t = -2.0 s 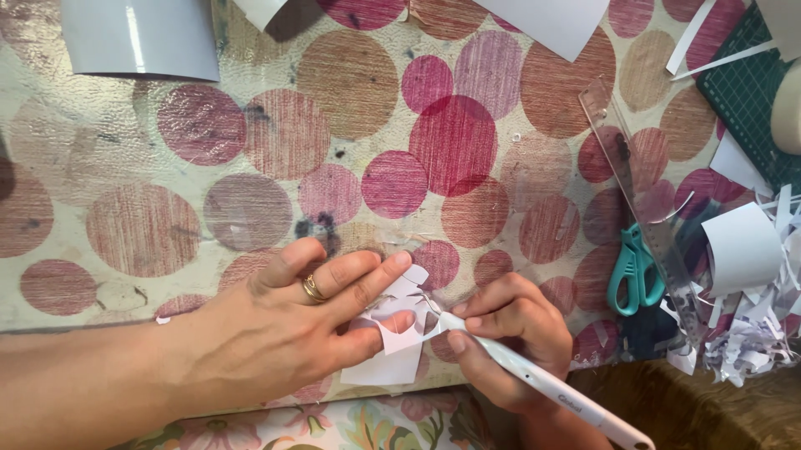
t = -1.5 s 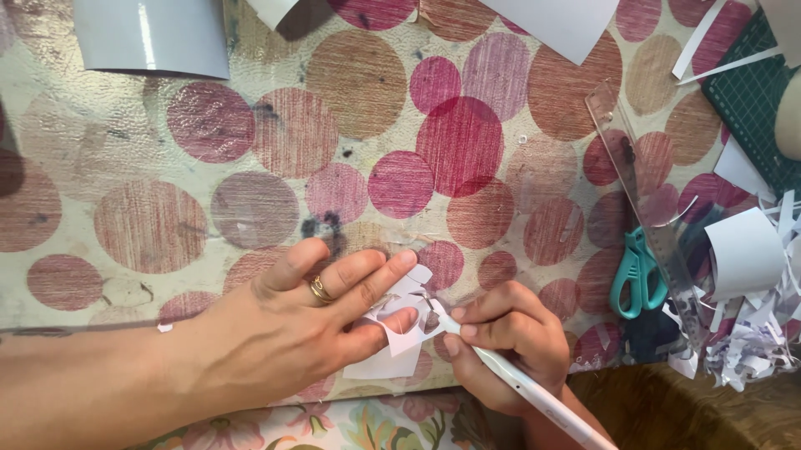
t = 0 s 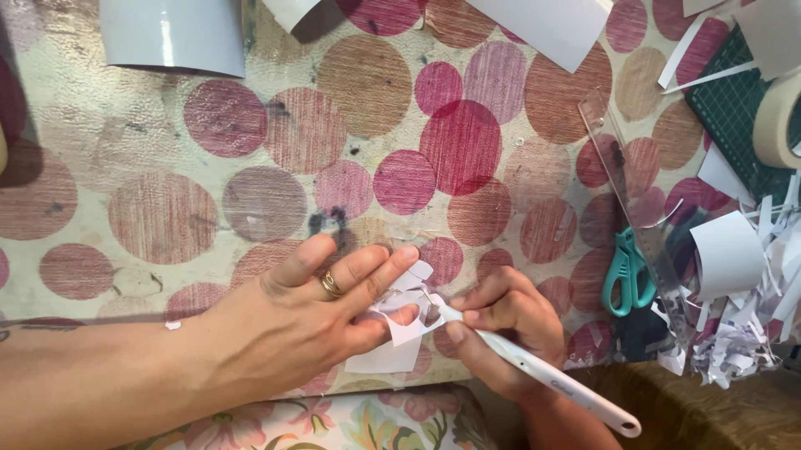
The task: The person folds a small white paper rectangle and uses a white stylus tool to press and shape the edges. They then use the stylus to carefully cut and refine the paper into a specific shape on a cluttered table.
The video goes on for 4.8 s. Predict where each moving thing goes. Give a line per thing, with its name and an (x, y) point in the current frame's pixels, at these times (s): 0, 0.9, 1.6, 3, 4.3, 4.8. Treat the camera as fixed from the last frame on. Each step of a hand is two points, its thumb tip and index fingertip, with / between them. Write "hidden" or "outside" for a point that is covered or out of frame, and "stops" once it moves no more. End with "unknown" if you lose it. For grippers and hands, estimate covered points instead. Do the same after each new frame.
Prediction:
white hook-tipped craft stylus: (533, 366) (534, 368) (534, 369) (541, 364) (539, 373) (447, 397)
left hand: (343, 336)/(403, 314) (344, 331)/(395, 317) (341, 335)/(398, 316) (343, 334)/(394, 318) (344, 332)/(398, 315) (350, 330)/(363, 320)
right hand: (449, 325)/(474, 329) (449, 327)/(473, 331) (451, 328)/(472, 332) (456, 327)/(482, 334) (464, 330)/(483, 325) (411, 379)/(406, 313)

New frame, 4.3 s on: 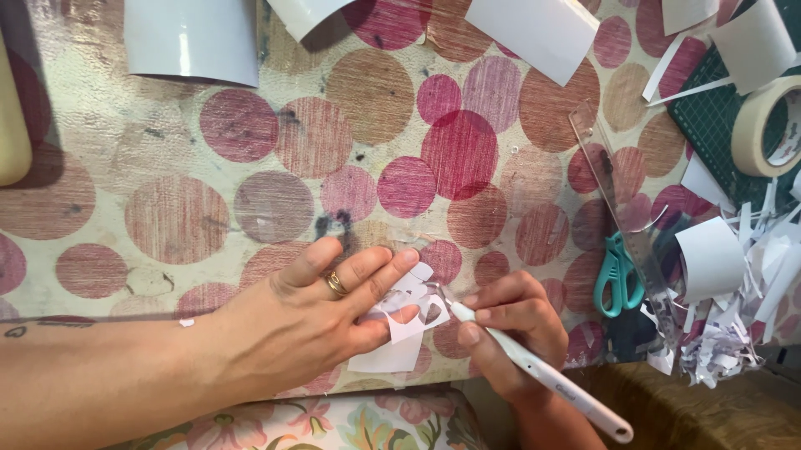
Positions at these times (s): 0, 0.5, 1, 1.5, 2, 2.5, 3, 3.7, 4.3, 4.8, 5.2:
white hook-tipped craft stylus: (536, 368) (449, 391) (455, 409) (456, 406) (451, 399) (453, 408) (451, 414) (452, 416) (454, 416) (453, 411) (452, 406)
left hand: (347, 332)/(400, 315) (353, 329)/(366, 320) (349, 334)/(405, 315) (345, 330)/(409, 322) (349, 352)/(414, 315) (351, 352)/(408, 321) (354, 354)/(409, 340) (355, 357)/(417, 341) (349, 359)/(411, 346) (340, 366)/(403, 341) (346, 357)/(405, 339)
right hand: (464, 328)/(482, 323) (414, 374)/(408, 312) (389, 395)/(415, 349) (428, 346)/(421, 340) (424, 338)/(418, 332) (430, 346)/(425, 343) (425, 354)/(421, 355) (432, 367)/(422, 363) (424, 359)/(423, 363) (432, 361)/(420, 343) (436, 346)/(422, 339)

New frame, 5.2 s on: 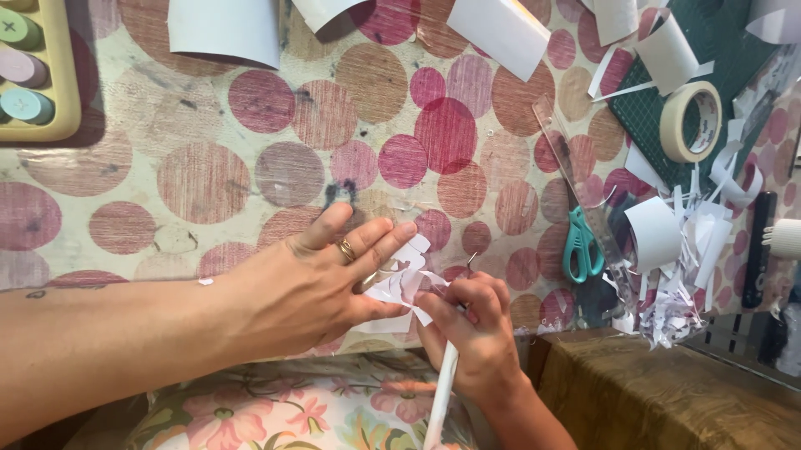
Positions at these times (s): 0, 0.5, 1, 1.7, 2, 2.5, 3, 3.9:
white hook-tipped craft stylus: (449, 357) (447, 347) (444, 347) (444, 361) (442, 366) (440, 374) (438, 380) (487, 382)
left hand: (352, 319)/(405, 301) (345, 310)/(412, 309) (351, 328)/(409, 316) (376, 256)/(396, 262) (372, 254)/(393, 260) (374, 250)/(389, 254) (375, 251)/(388, 254) (365, 260)/(386, 251)
right hand: (431, 308)/(420, 299) (419, 307)/(413, 275) (420, 308)/(417, 278) (419, 311)/(409, 307) (426, 325)/(413, 317) (421, 327)/(411, 319) (419, 329)/(412, 328) (462, 339)/(471, 317)

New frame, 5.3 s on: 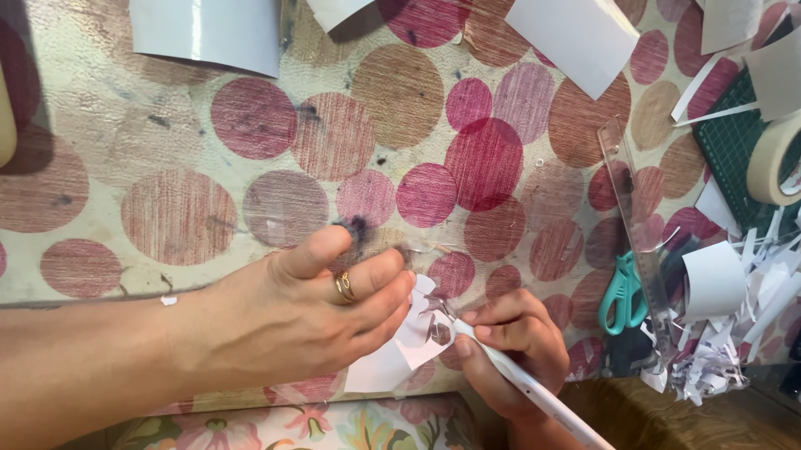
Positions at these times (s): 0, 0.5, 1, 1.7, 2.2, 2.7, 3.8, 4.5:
left hand: (364, 313)/(397, 309) (356, 307)/(406, 305) (351, 304)/(407, 285) (358, 309)/(411, 285) (358, 306)/(410, 284) (360, 304)/(412, 279) (350, 307)/(410, 293) (354, 307)/(411, 290)

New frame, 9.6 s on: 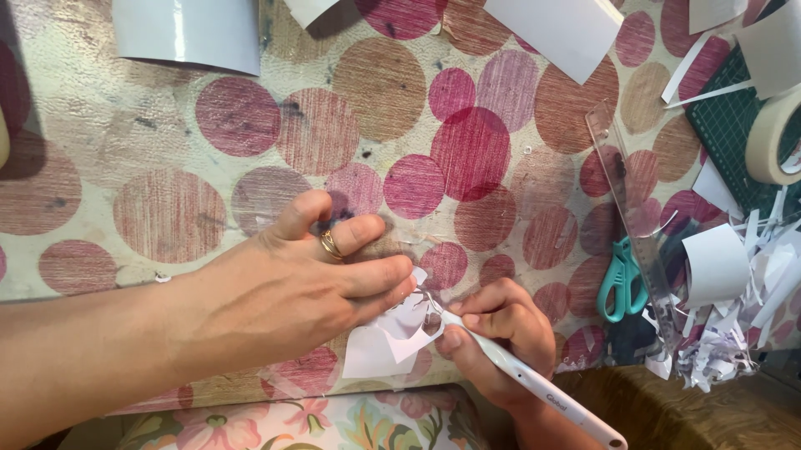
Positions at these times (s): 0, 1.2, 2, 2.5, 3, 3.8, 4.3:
white hook-tipped craft stylus: (526, 376) (480, 384) (452, 380) (508, 399) (550, 370) (553, 377) (550, 377)
left hand: (344, 300)/(401, 281) (350, 297)/(401, 276) (350, 291)/(403, 275) (310, 276)/(352, 230) (346, 292)/(400, 275) (351, 299)/(401, 279) (359, 297)/(402, 279)
right hand: (444, 333)/(476, 332) (423, 363)/(441, 330) (437, 322)/(428, 318) (474, 359)/(484, 339) (470, 331)/(494, 324) (473, 330)/(496, 333) (470, 329)/(494, 334)

